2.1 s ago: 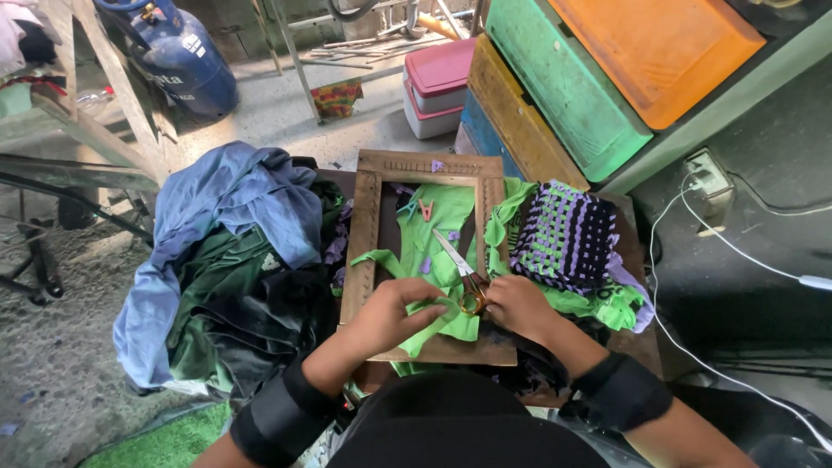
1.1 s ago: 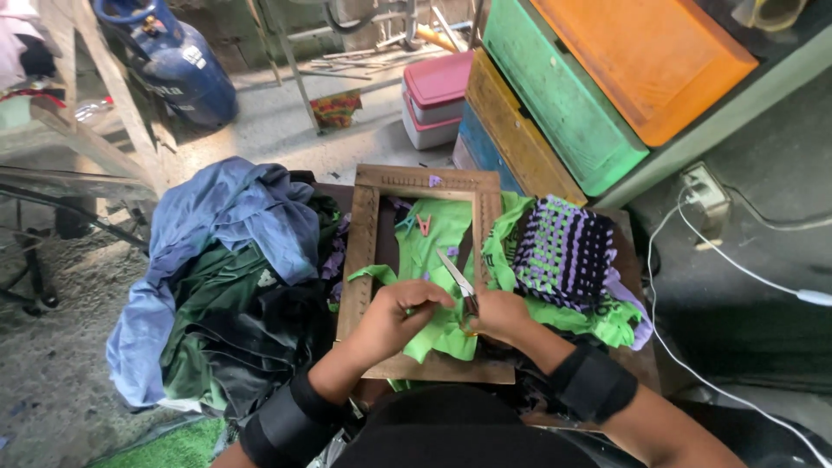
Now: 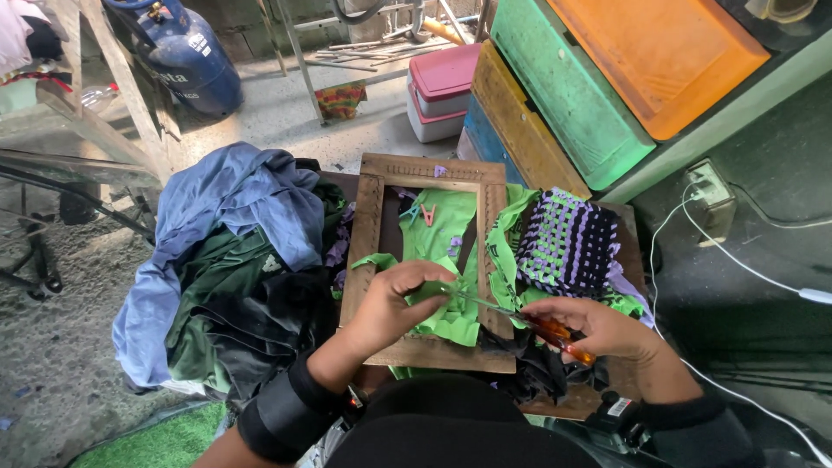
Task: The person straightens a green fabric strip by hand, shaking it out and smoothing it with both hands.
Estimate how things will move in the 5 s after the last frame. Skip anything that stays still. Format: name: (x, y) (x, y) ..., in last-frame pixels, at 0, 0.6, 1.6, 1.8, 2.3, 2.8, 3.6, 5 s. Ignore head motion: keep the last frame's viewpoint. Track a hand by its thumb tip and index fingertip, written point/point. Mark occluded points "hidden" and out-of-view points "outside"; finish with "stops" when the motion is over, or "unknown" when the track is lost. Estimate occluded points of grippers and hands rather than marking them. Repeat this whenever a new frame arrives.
orange-handled scissors: (530, 321) (530, 316) (533, 314) (529, 312) (528, 314) (521, 326) (497, 326) (555, 284)
green fabric strip: (439, 294) (443, 293) (442, 283) (442, 283) (442, 284) (443, 293) (442, 296) (483, 278)
left hand: (443, 302)/(448, 283) (458, 302)/(465, 285) (443, 288)/(438, 281) (444, 290)/(439, 281) (437, 293)/(436, 272) (445, 308)/(452, 294) (444, 309)/(453, 298) (502, 276)/(499, 266)
right hand: (561, 363)/(524, 310) (556, 351)/(523, 309) (557, 340)/(528, 303) (557, 341)/(526, 300) (556, 336)/(526, 304) (548, 354)/(517, 318) (526, 353)/(497, 322) (499, 288)/(498, 261)

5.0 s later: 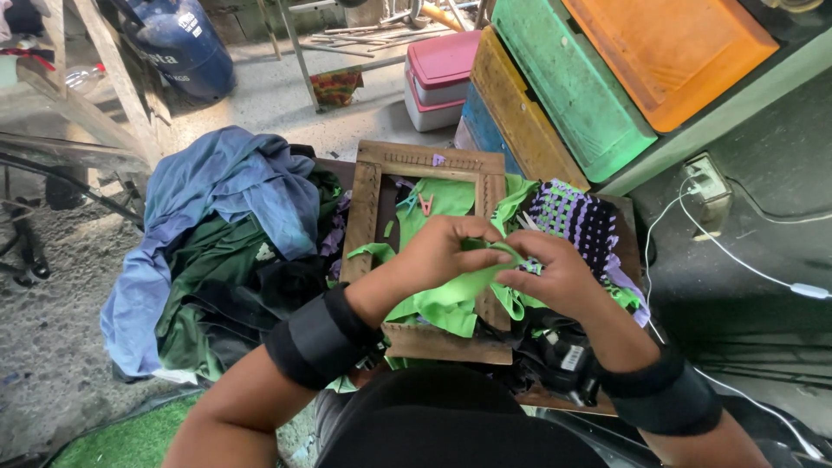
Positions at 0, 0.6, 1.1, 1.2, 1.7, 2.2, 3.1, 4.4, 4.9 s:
green fabric strip: (484, 266) (585, 245) (560, 254) (540, 253) (475, 275) (460, 271) (347, 281) stops
green fabric strip: (621, 299) (621, 299) (621, 299) (621, 299) (621, 299) (621, 299) (621, 299) (587, 303) (558, 297)
green fabric piece with black print: (512, 205) (512, 205) (512, 205) (512, 205) (512, 205) (504, 247) (488, 270) (497, 221) (497, 221)
left hand: (503, 265)/(500, 255) (422, 214)/(435, 204) (475, 301)/(472, 292) (456, 284)/(454, 279) (491, 301)/(498, 252) (470, 280)/(466, 280) (435, 274)/(442, 261) (481, 287)/(498, 263) (504, 303)/(523, 266)
right hand: (499, 277)/(499, 250) (676, 203)/(682, 205) (637, 223)/(631, 219) (641, 224)/(635, 223) (506, 276)/(500, 272) (500, 309)/(500, 290) (525, 279)/(521, 266) (539, 305)/(541, 305) (547, 296)/(542, 290)

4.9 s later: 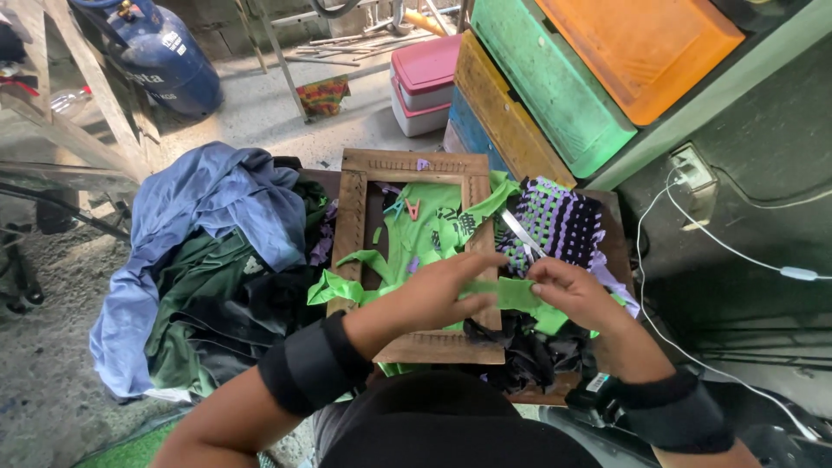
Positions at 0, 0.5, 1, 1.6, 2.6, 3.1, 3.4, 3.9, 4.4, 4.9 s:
green fabric strip: (523, 296) (498, 287) (415, 255) (441, 292) (509, 310) (599, 259) (618, 234) (532, 236) (457, 282) (486, 282)
left hand: (489, 303)/(506, 265) (456, 287)/(462, 272) (310, 249)/(302, 241) (436, 288)/(449, 276) (484, 314)/(487, 250) (440, 339)/(446, 328) (416, 314)/(418, 311) (435, 277)/(445, 282) (469, 285)/(478, 279) (471, 293)/(469, 274)
right hand: (536, 292)/(530, 286) (533, 303)/(521, 293) (557, 283)/(542, 266) (465, 311)/(450, 251) (503, 276)/(530, 267) (715, 178)/(724, 184) outside/(804, 180) (624, 219)/(638, 197) (471, 288)/(480, 273) (528, 267)/(521, 258)

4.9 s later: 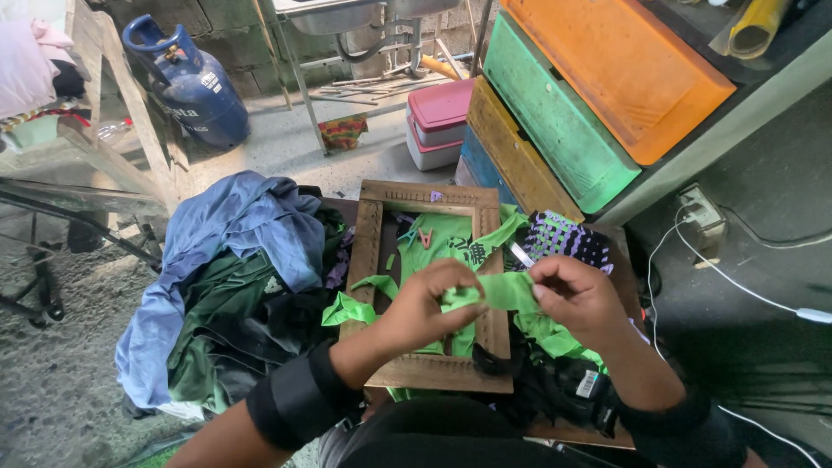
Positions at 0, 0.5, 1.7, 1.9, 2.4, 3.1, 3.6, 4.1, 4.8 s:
orange-handled scissors: (524, 257) (524, 257) (532, 269) (545, 280) (550, 313) (547, 321) (553, 338) (542, 342) (544, 337)
green fabric strip: (501, 291) (512, 298) (474, 299) (469, 300) (454, 291) (457, 295) (460, 305) (465, 312) (459, 307)
left hand: (482, 315)/(481, 298) (480, 312)/(488, 298) (470, 299)/(477, 273) (465, 294)/(471, 285) (464, 298)/(469, 279) (471, 304)/(476, 286) (468, 320)/(474, 303) (470, 327)/(477, 312) (461, 322)/(467, 307)
right hand: (537, 294)/(530, 285) (554, 293)/(550, 285) (535, 304)/(545, 277) (555, 306)/(556, 291) (590, 366)/(563, 316) (575, 358)/(547, 321) (585, 364)/(550, 333) (568, 374)/(535, 339) (542, 349)/(513, 318)

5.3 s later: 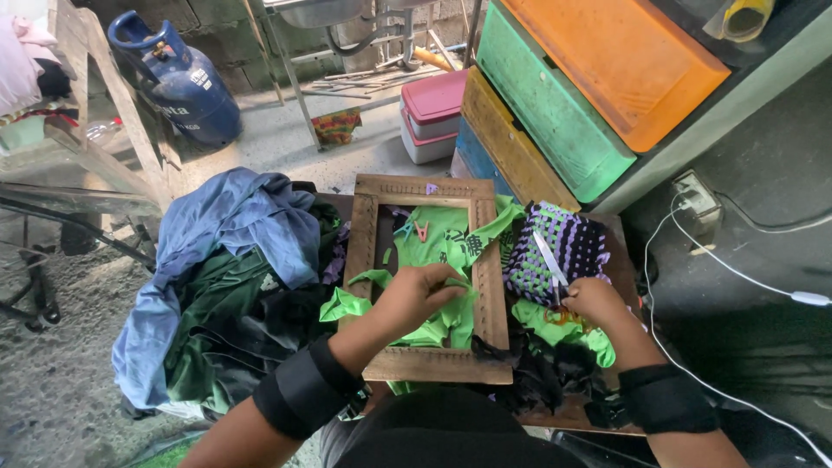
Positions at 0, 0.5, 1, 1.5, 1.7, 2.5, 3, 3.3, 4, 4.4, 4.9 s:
green fabric strip: (458, 289) (472, 283) (492, 299) (474, 289) (480, 296) (476, 290) (473, 295) (477, 286) (493, 275) (491, 288) (486, 285)
left hand: (460, 292)/(457, 284) (475, 279)/(485, 268) (456, 278)/(465, 261) (466, 287)/(471, 267) (467, 292)/(470, 288) (468, 291)/(467, 290) (471, 292)/(471, 289) (474, 294)/(474, 289) (485, 308)/(484, 286) (477, 292)/(483, 286) (480, 298)/(484, 295)
right hand: (562, 304)/(571, 296) (489, 290)/(487, 286) (529, 270)/(522, 264) (493, 281)/(490, 279) (501, 285)/(499, 282) (504, 277)/(489, 281) (508, 290)/(492, 280) (494, 308)/(484, 286) (509, 294)/(498, 290) (518, 282)/(501, 270) (500, 285)/(502, 289)

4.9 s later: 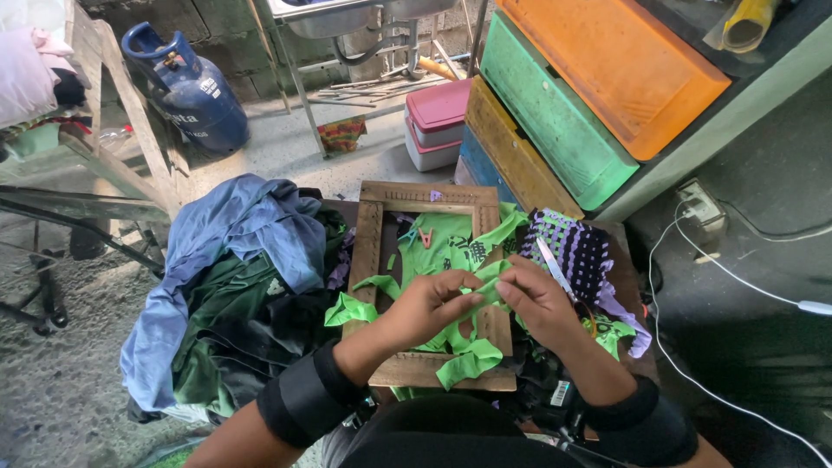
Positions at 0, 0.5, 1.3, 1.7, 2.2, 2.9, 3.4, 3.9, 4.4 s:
orange-handled scissors: (560, 277) (560, 277) (560, 277) (555, 252) (558, 269) (535, 280) (524, 277) (512, 271) (495, 277)
green fabric strip: (486, 289) (482, 292) (490, 270) (460, 305) (442, 269) (455, 260) stops
left hand: (480, 301)/(484, 299) (479, 301)/(482, 306) (475, 321)/(478, 312) (457, 290)/(458, 279) (431, 252)/(425, 244) (453, 241)/(448, 229) (459, 237)/(455, 229) (464, 242)/(458, 237) (462, 239)/(456, 238)
right hand: (501, 289)/(502, 293) (491, 296)/(491, 292) (518, 293)/(488, 282) (543, 275)/(542, 267) (558, 326)/(571, 289) (539, 344)/(532, 287) (517, 322)/(512, 271) (513, 323)/(506, 271) (512, 323)/(501, 277)

